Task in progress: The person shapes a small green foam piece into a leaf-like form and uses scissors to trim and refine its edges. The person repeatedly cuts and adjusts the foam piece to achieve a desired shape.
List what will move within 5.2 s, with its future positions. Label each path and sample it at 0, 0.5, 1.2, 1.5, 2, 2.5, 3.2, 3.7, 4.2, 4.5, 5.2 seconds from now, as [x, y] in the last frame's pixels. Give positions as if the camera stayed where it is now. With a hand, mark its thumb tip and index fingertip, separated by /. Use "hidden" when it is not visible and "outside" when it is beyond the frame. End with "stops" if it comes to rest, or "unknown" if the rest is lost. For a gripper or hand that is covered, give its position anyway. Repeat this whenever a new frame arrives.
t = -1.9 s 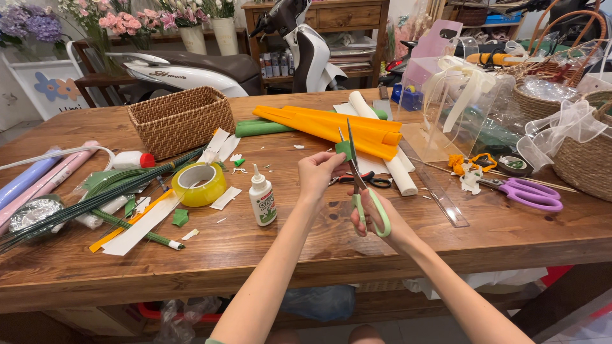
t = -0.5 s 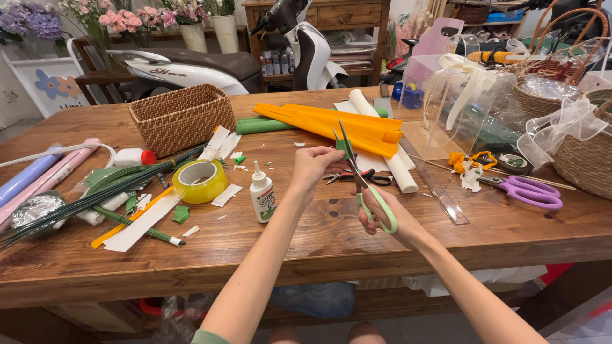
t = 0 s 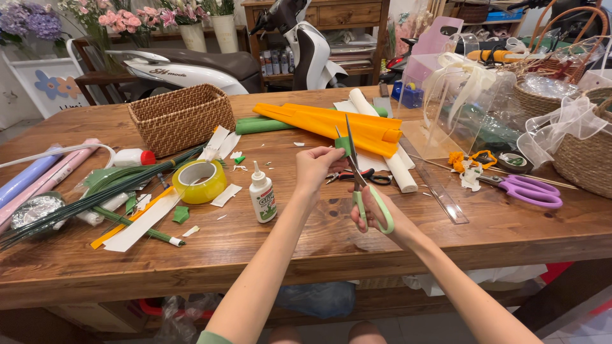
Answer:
right hand: [363, 185]/[349, 191] [357, 186]/[351, 200] [363, 188]/[351, 198] [361, 190]/[353, 203] [365, 189]/[349, 194] [359, 188]/[350, 199] [362, 189]/[347, 200] [362, 189]/[353, 203] [359, 192]/[355, 204] [358, 193]/[355, 206] [361, 190]/[350, 203]

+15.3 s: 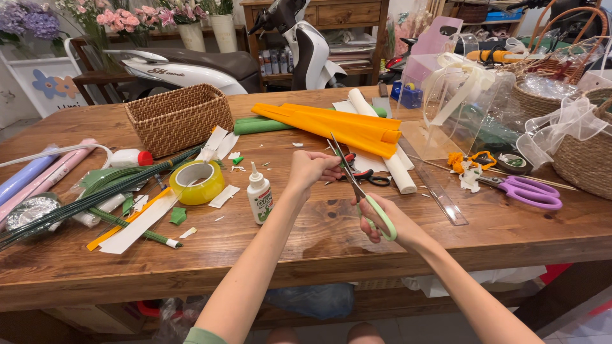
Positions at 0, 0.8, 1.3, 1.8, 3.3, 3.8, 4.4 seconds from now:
scissors with light green handles: [360, 191] [358, 189] [359, 191] [359, 193] [369, 202] stops
small green foam piece: [341, 159] [340, 153] [339, 156] [340, 161] [324, 151] stops
left hand: [341, 160]/[340, 162] [343, 157]/[342, 158] [340, 157]/[340, 158] [339, 159]/[338, 161] [322, 150]/[321, 149] stops
right hand: [357, 196]/[359, 212] [356, 194]/[354, 210] [356, 197]/[357, 212] [361, 194]/[355, 212] [372, 208]/[377, 223] [369, 208]/[375, 222] [370, 217]/[368, 220]

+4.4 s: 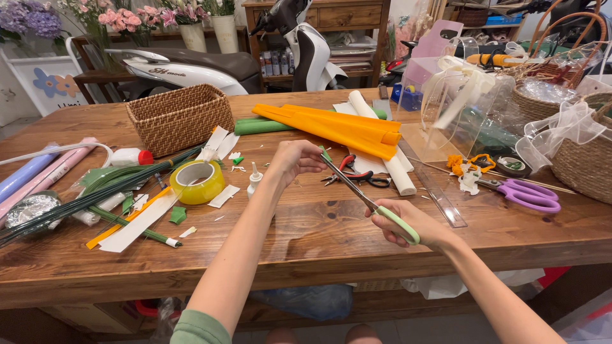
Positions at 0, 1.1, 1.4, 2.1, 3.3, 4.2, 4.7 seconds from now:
small green foam piece: [326, 156] [326, 170] [331, 182] [340, 200] [335, 195] [331, 164] [338, 169]
left hand: [322, 152]/[323, 152] [322, 167]/[322, 168] [329, 179]/[328, 180] [337, 193]/[337, 197] [333, 193]/[332, 194] [326, 159]/[325, 160] [335, 163]/[333, 166]
right hand: [370, 217]/[368, 220] [379, 219]/[384, 199] [355, 186]/[353, 183] [346, 199]/[345, 193] [387, 228]/[390, 212] [370, 216]/[358, 215] [366, 206]/[355, 215]

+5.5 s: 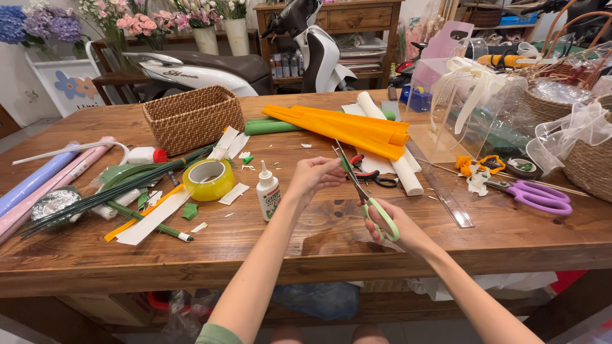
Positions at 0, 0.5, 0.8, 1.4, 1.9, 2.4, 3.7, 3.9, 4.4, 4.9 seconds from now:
scissors with light green handles: [363, 196] [361, 195] [366, 199] [364, 201] [365, 203] [369, 206] [374, 207] [375, 207] [366, 208] [360, 198]
small green foam piece: [344, 165] [343, 163] [335, 165] [335, 173] [333, 173] [326, 169] [322, 166] [323, 166] [326, 159] [335, 162]
left hand: [342, 160]/[341, 163] [342, 164]/[342, 166] [334, 163]/[332, 164] [333, 169]/[333, 171] [331, 169]/[330, 170] [325, 166]/[323, 167] [320, 164]/[319, 165] [321, 165]/[320, 166] [322, 161]/[319, 160] [333, 166]/[329, 166]
right hand: [367, 205]/[359, 210] [365, 205]/[358, 211] [376, 205]/[365, 216] [372, 208]/[371, 224] [373, 209]/[369, 222] [375, 212]/[377, 227] [382, 222]/[386, 230] [383, 221]/[385, 229] [379, 212]/[364, 230] [367, 198]/[355, 210]

